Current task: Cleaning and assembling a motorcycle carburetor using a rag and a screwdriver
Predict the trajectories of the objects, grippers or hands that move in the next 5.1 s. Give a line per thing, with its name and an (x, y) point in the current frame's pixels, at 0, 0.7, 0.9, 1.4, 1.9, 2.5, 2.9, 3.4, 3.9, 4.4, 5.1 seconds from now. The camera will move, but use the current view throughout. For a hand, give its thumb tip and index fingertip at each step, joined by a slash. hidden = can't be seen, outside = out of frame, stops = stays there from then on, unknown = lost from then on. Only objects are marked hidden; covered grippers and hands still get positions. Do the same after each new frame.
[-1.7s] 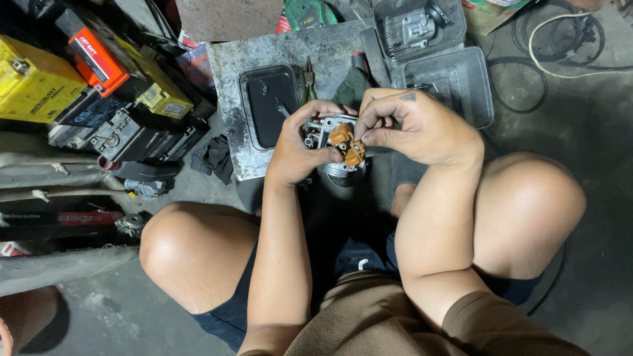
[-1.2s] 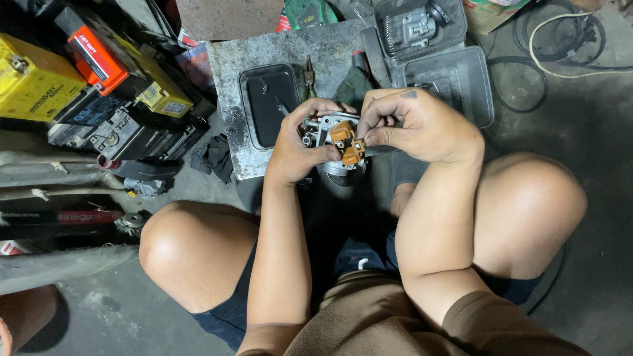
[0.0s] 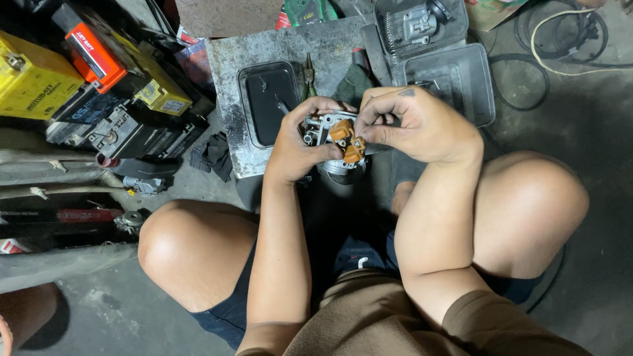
silver carburetor body: (330, 139) (327, 126) (328, 122) (328, 120) (330, 122) (332, 122) (332, 121) (335, 119) stops
orange carburetor float: (347, 140) (345, 125) (344, 118) (344, 116) (345, 121) (345, 122) (343, 122) (342, 118) stops
thin metal float pin: hidden hidden hidden hidden hidden hidden hidden hidden (437, 85) (419, 87) (370, 94)
left hand: (348, 158)/(336, 106) (342, 142)/(327, 98) (341, 132)/(323, 95) (349, 134)/(323, 94) (354, 137)/(329, 95) (355, 135)/(333, 97) (354, 133)/(333, 97) (354, 131)/(329, 96) stops
right hand: (352, 138)/(364, 138) (358, 115)/(352, 109) (356, 117)/(355, 105) (355, 105)/(351, 100) (355, 108)/(349, 104) (351, 105)/(347, 106) (348, 106)/(350, 104) (423, 48)/(420, 47) (452, 80)/(446, 79) (440, 84)/(445, 86) (383, 88)/(376, 90)

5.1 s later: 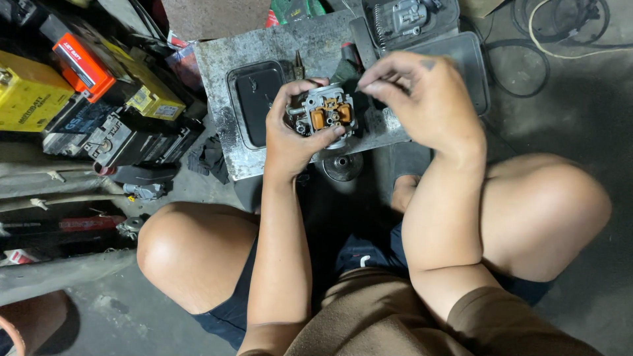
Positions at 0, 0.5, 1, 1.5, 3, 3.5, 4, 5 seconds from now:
silver carburetor body: (324, 115) (322, 114) (321, 116) (320, 116) (315, 119) (311, 120) (312, 120) (311, 127)
orange carburetor float: (331, 115) (330, 115) (331, 116) (331, 116) (332, 124) (328, 122) (328, 122) (327, 128)
thin metal float pin: (355, 91) (340, 98) (341, 100) hidden hidden hidden hidden hidden
left hand: (344, 125)/(315, 91) (343, 125)/(314, 93) (343, 126)/(313, 93) (344, 125)/(313, 92) (321, 114)/(306, 99) (314, 108)/(302, 99) (315, 110)/(303, 99) (313, 114)/(302, 103)
right hand: (368, 84)/(361, 86) (349, 94)/(347, 93) (348, 96)/(352, 92) (346, 99)/(343, 93) (324, 111)/(334, 98) (334, 108)/(324, 103) (335, 109)/(324, 103) (316, 112)/(316, 101)

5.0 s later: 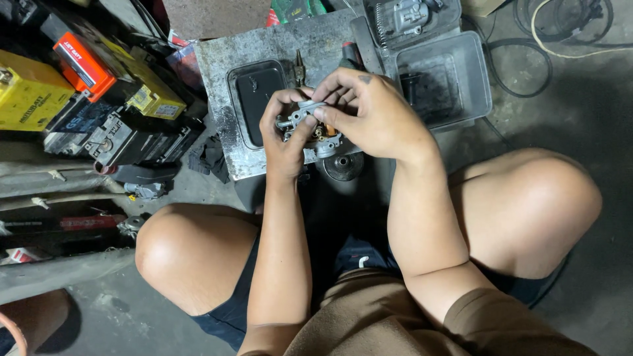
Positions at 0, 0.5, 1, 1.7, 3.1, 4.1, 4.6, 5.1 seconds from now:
orange carburetor float: (326, 129) (312, 120) stops
dark green rag: (346, 65) (346, 65) (346, 65) (346, 65) (330, 56) (313, 59) stops
black carburetor slide with needle: (409, 85) (412, 83) (414, 82) (441, 81) (432, 78) stops
left hand: (312, 115)/(302, 104) (298, 109)/(293, 100) (292, 107)/(288, 100) (298, 108)/(294, 101) (294, 105)/(286, 101) (295, 105)/(286, 99) (296, 106)/(290, 102) (303, 104)/(293, 99)
right hand: (316, 113)/(316, 102) (353, 70)/(354, 66) (410, 84)/(417, 71) (459, 74)/(448, 73) (341, 69)/(353, 46) (342, 74)/(346, 65) (345, 68)/(336, 67) (361, 86)/(382, 71)

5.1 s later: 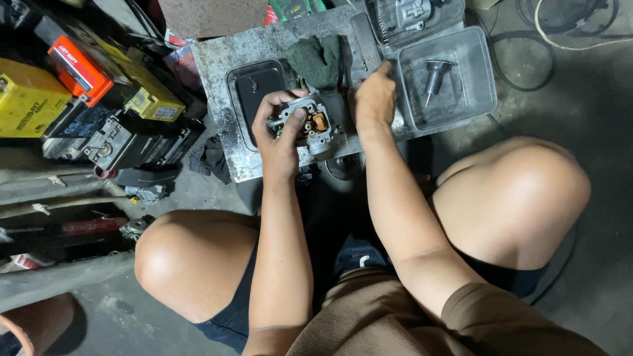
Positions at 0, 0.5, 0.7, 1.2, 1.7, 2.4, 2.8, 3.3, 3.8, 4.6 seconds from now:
small metal screw: (354, 70) (354, 70) (354, 70) (354, 70) (344, 81) (320, 109) (319, 109) hidden hidden hidden
right hand: (363, 84)/(384, 69) (367, 94)/(377, 87) (369, 89)/(382, 83) (358, 76)/(365, 80) (355, 74)/(354, 76) (322, 113)/(320, 109) (322, 112)/(323, 103) (321, 110)/(323, 106) (348, 85)/(355, 77) (368, 76)/(368, 66)

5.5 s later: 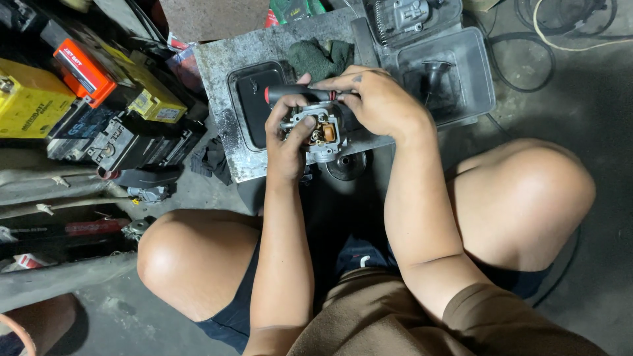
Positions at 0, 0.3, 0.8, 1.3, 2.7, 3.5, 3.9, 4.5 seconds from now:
silver carburetor body: (316, 132) (314, 131) (300, 126) (293, 125) (320, 131) (318, 130) (318, 130) (311, 125)
orange carburetor float: (324, 133) (322, 131) (306, 123) (299, 120) (332, 132) (329, 128) (329, 126) (320, 121)
red and black screwdriver: (302, 95) (296, 99) (278, 97) (273, 97) (328, 55) hidden hidden (326, 79)
steel screwdriver shaft: hidden (336, 97) (361, 53) (345, 60) hidden hidden hidden hidden
left hand: (313, 119)/(307, 112) (309, 117)/(302, 111) (289, 113)/(285, 104) (281, 113)/(276, 104) (322, 120)/(310, 114) (318, 112)/(308, 112) (318, 111)/(308, 111) (305, 108)/(299, 109)
right hand: (344, 95)/(314, 86) (340, 98)/(328, 90) (363, 48)/(367, 42) (347, 58)/(351, 51) (335, 87)/(341, 60) (394, 95)/(346, 96) (377, 91)/(337, 95) (324, 100)/(306, 83)

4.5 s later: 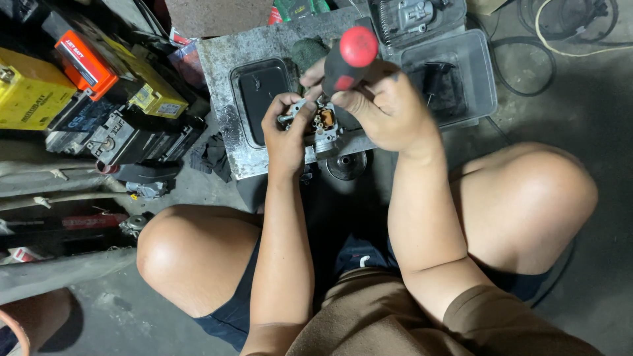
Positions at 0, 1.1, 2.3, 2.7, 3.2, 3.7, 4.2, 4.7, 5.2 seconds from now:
silver carburetor body: (315, 123) (337, 117) (336, 120) stops
orange carburetor float: (324, 119) (346, 116) stops
red and black screwdriver: (347, 66) (379, 48) (400, 94) (398, 101) (407, 98) (395, 93) (394, 100) (391, 93) (384, 94)
left hand: (310, 104)/(303, 106) (332, 99)/(327, 99) (335, 103)/(329, 104) stops
right hand: (332, 95)/(313, 79) (352, 99)/(400, 8) (432, 99)/(383, 78) (415, 145)/(401, 71) (405, 131)/(416, 74) (385, 115)/(402, 67) (406, 145)/(404, 61) (428, 117)/(386, 48) (408, 114)/(369, 60)

